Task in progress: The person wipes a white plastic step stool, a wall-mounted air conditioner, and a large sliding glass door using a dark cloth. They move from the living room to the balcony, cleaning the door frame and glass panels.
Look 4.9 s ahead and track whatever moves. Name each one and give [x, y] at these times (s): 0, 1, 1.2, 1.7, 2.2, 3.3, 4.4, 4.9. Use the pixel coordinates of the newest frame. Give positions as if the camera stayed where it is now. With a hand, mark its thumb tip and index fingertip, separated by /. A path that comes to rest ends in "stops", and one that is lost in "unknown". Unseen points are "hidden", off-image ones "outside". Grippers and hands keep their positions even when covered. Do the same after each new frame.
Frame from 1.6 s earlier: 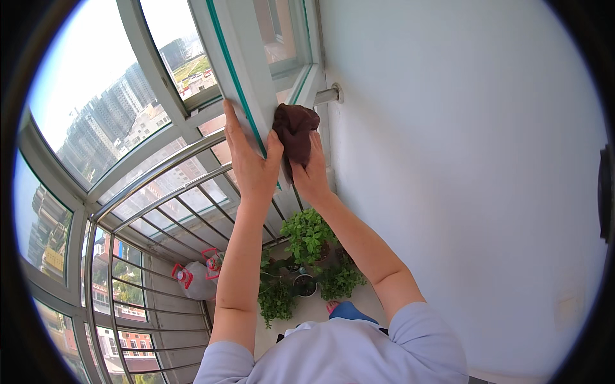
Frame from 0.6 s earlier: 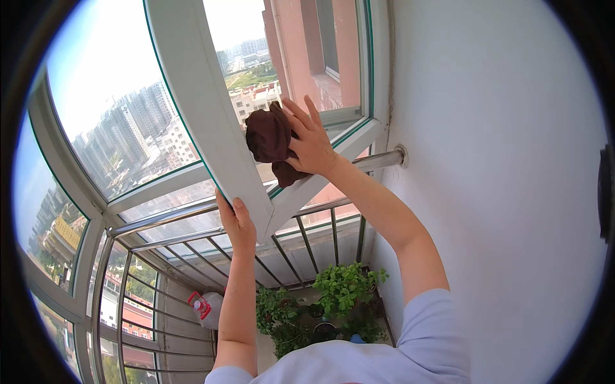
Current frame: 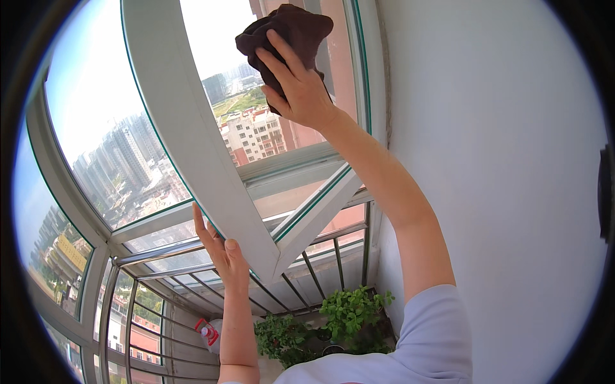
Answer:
dark brown cloth: [286, 46] [240, 0] outside [210, 41] [306, 251] [402, 9] [474, 97] [419, 351]
white-framed hinged window sash: [261, 110] [257, 103] [267, 99] [273, 104] [294, 113] [344, 89] [387, 98] [425, 123]
left hand: [225, 235]/[208, 207] [224, 225]/[213, 205] [235, 224]/[219, 201] [226, 235]/[220, 193] [215, 274]/[226, 202] [352, 259]/[298, 225] [398, 268]/[337, 239] [424, 360]/[388, 308]
right hand: [267, 84]/[261, 53] [233, 13]/outside outside [179, 19]/outside [292, 269]/[280, 268] unknown

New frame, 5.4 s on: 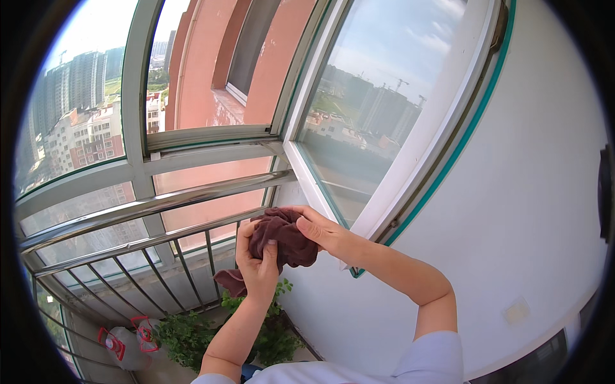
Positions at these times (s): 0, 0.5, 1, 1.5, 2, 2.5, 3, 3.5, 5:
dark brown cloth: [281, 240] [374, 137] [429, 23] [368, 6] [337, 58] [301, 184] [150, 210] [209, 260] [202, 153]
white-framed hinged window sash: [380, 115] [394, 102] [400, 114] [402, 108] [391, 130] [384, 144] [372, 149] stops
left hand: [277, 239]/[269, 224] [366, 147]/[360, 114] [428, 10]/outside outside/[374, 4] [335, 41]/[330, 41] [301, 180]/[298, 164] [137, 209]/[134, 193] [191, 260]/[191, 246] [123, 215]/[114, 201]
right hand: [295, 229]/[284, 212] [400, 162]/[406, 131] [392, 155]/[400, 132] [392, 162]/[395, 143] [395, 161]/[399, 144] [411, 150]/[404, 136] [288, 236]/[283, 219] [206, 252]/[199, 251] [191, 160]/[187, 151]

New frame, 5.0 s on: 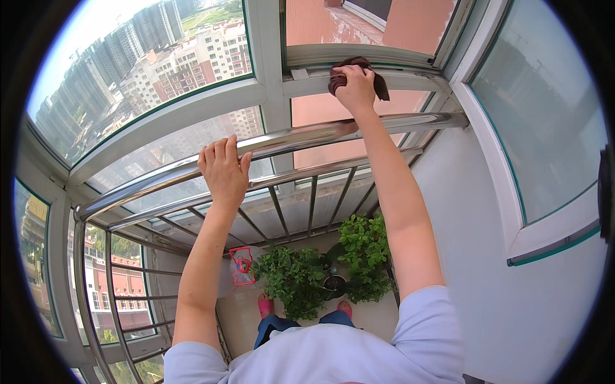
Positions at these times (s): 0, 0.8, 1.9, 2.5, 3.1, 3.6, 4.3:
dark brown cloth: [357, 77] [312, 133] [149, 197] [381, 162] [359, 191] [285, 179] [136, 222]
left hand: [248, 152]/[234, 135] [187, 138]/[193, 129] [109, 195]/[109, 177] [227, 217]/[209, 189] [223, 215]/[205, 187] [222, 219]/[204, 187] [103, 237]/[95, 218]
right hand: [342, 84]/[336, 73] [298, 148]/[300, 129] [157, 219]/[152, 216] [390, 170]/[392, 152] [353, 186]/[361, 184] [261, 193]/[269, 182] [139, 203]/[141, 197]

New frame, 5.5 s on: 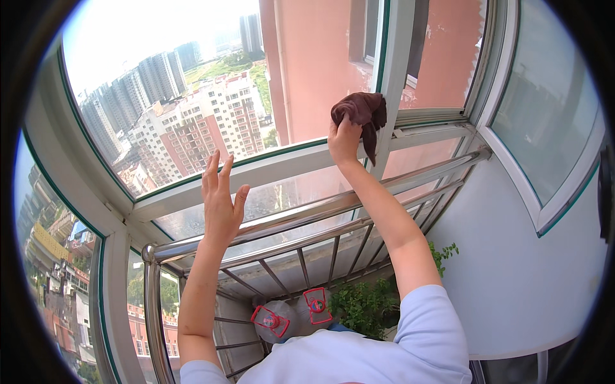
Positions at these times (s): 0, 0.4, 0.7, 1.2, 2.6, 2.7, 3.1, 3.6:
dark brown cloth: [360, 117] [348, 9] [208, 28] [146, 32] [177, 115] [153, 70] [119, 174] [238, 177]
left hand: [245, 183]/[230, 157] [175, 89]/[161, 64] [172, 94]/[154, 69] [171, 94]/[143, 72] [138, 171]/[127, 152] [128, 203]/[119, 185] [138, 255]/[135, 238] [177, 251]/[165, 242]
right hand: [328, 120]/[337, 110] [328, 20]/[339, 2] [231, 49]/[214, 40] [160, 46]/[145, 39] [184, 125]/[166, 125] [147, 80]/[130, 75] [131, 193]/[123, 195] [253, 190]/[244, 191]

